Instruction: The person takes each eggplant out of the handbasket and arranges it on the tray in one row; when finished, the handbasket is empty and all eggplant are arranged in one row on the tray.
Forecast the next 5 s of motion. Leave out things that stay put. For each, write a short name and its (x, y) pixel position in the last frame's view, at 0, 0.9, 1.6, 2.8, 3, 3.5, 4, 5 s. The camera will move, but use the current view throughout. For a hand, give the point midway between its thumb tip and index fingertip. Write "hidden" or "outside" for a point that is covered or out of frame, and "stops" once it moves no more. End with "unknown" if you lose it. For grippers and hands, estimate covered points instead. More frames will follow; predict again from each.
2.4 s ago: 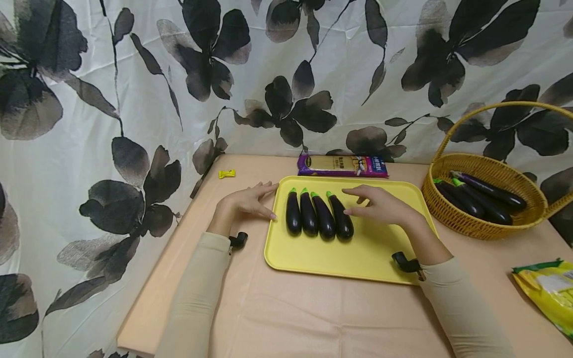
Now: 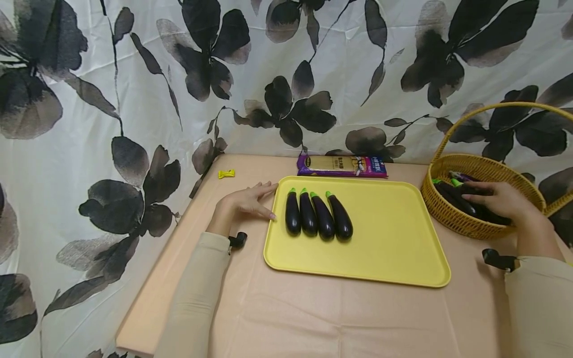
dark eggplant with green stem: (480, 203) (480, 203) (480, 186) (416, 182) (407, 185) (387, 190) (369, 205) (359, 216)
right hand: (468, 188) (470, 189) (471, 169) (408, 168) (398, 172) (377, 183) (360, 199) (350, 211)

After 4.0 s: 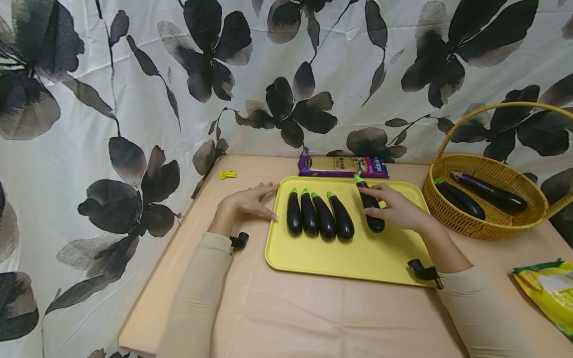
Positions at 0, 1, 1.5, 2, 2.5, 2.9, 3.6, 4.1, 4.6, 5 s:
dark eggplant with green stem: (370, 205) (360, 216) stops
right hand: (361, 199) (351, 211) (349, 211) (354, 205) (379, 179) (403, 166) (447, 167) (451, 177) unknown

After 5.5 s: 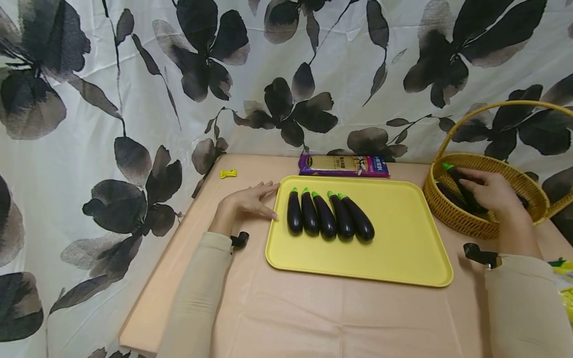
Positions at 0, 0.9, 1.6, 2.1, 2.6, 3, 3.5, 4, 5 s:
dark eggplant with green stem: (466, 188) (451, 171) (417, 184) (402, 191) (387, 205) (381, 214) (376, 216) stops
right hand: (463, 172) (444, 158) (410, 171) (392, 184) (378, 199) (372, 208) (368, 210) (374, 202) (434, 175)

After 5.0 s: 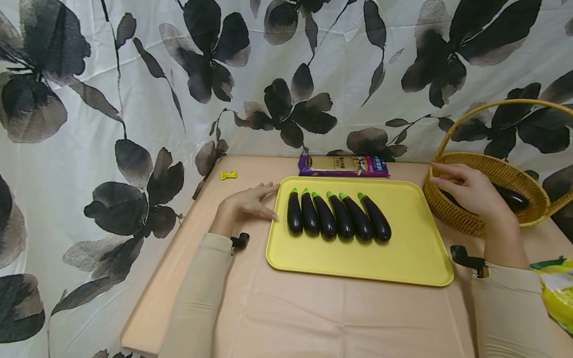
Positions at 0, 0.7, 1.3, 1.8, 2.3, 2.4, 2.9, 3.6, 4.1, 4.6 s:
dark eggplant with green stem: (451, 197) (451, 197) (459, 198) (465, 188) (458, 172) (453, 173) (434, 175) (412, 190) (403, 212) (400, 218)
right hand: (433, 173) (453, 181) (453, 187) (460, 175) (457, 159) (452, 159) (432, 163) (405, 180) (394, 198) (389, 208)

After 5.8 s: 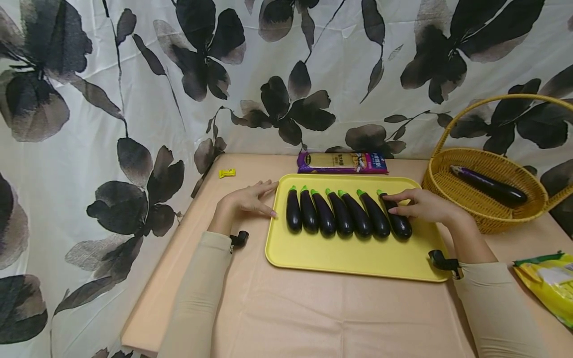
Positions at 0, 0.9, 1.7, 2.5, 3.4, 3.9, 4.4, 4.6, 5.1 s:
long eggplant with purple stem: (492, 186) (492, 186) (492, 186) (480, 180) hidden hidden (474, 189) (472, 188) (473, 174)
right hand: (386, 206) (386, 205) (432, 163) (470, 163) unknown

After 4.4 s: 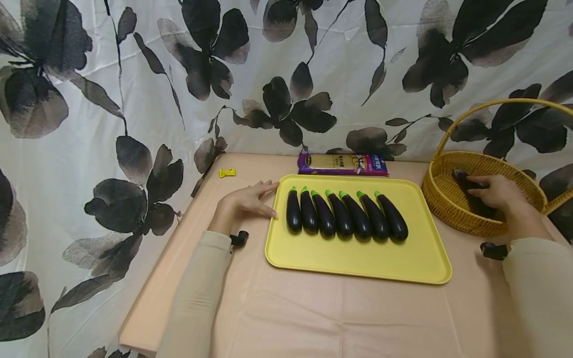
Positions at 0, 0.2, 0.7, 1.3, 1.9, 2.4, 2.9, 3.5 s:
long eggplant with purple stem: (475, 194) (473, 193) (475, 180) (444, 179) (422, 194) (418, 204) (415, 214) (412, 219)
right hand: (470, 183) (469, 181) (480, 165) (442, 168) (413, 185) (408, 196) (403, 207) (403, 211)

